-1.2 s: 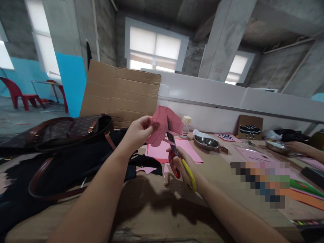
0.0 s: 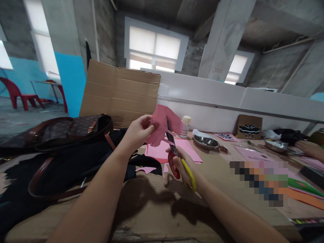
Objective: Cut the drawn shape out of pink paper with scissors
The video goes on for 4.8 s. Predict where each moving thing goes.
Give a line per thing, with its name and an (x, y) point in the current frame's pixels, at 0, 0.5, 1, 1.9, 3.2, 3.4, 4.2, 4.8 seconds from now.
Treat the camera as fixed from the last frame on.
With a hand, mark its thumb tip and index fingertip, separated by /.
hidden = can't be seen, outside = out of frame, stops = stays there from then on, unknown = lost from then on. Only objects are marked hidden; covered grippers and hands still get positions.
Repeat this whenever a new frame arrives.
pink paper with drawn shape: (163, 124) (163, 124) (163, 124) (163, 125) (162, 130) stops
left hand: (163, 124)/(159, 122) (163, 125)/(159, 121) (162, 124)/(159, 121) (163, 123)/(157, 128) (165, 126)/(160, 124) (165, 127)/(162, 125) stops

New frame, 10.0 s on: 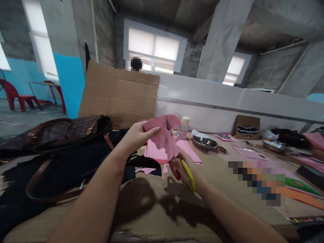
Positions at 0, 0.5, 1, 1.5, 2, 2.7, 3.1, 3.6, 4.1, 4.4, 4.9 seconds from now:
pink paper with drawn shape: (164, 134) (162, 134) (162, 134) (161, 133) (161, 133) (160, 134) (160, 134) (160, 133) (157, 136) (165, 137) (169, 139)
left hand: (163, 128)/(160, 128) (162, 127)/(159, 128) (161, 127)/(159, 129) (160, 126)/(157, 128) (160, 126)/(158, 128) (160, 125)/(158, 127) (160, 124)/(159, 125) (159, 124)/(159, 124) (154, 119)/(150, 112) (160, 124)/(158, 127) (163, 129)/(159, 135)
right hand: (172, 157)/(171, 160) (170, 157)/(171, 159) (170, 158)/(173, 162) (171, 158)/(169, 158) (171, 157)/(171, 161) (170, 157)/(170, 159) (170, 156)/(167, 155) (171, 157)/(170, 158) (169, 160)/(165, 157) (171, 156)/(167, 160) (173, 159)/(164, 155)

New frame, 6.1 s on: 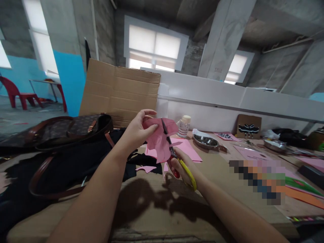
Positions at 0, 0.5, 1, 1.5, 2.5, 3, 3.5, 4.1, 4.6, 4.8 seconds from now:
pink paper with drawn shape: (160, 137) (158, 138) (159, 138) (158, 138) (159, 139) (176, 137) stops
left hand: (158, 125)/(156, 115) (160, 122)/(156, 119) (161, 124)/(156, 118) (161, 124)/(157, 118) (161, 124)/(158, 118) (168, 131)/(165, 134) (168, 129)/(162, 135) (169, 132)/(167, 136) stops
right hand: (170, 158)/(166, 158) (170, 159)/(164, 154) (169, 158)/(164, 154) (169, 161)/(163, 154) (172, 160)/(165, 157) (177, 156)/(175, 165) (176, 158)/(171, 164) (176, 158)/(169, 158) stops

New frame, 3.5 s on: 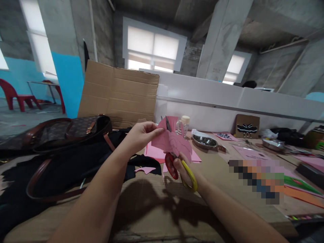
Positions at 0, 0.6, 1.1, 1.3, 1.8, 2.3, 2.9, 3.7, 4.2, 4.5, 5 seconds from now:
left hand: (166, 130)/(161, 135) (168, 133)/(166, 137) (167, 132)/(165, 137) (167, 132)/(166, 136) (168, 132)/(168, 135) (168, 132)/(167, 135) (168, 131)/(167, 135) (168, 131)/(167, 136) (167, 131)/(166, 136) stops
right hand: (174, 159)/(170, 165) (175, 158)/(168, 159) (174, 157)/(168, 160) (175, 158)/(168, 160) (174, 157)/(166, 156) (173, 157)/(168, 157) (174, 158)/(171, 160) (173, 157)/(170, 159) (173, 157)/(168, 157) stops

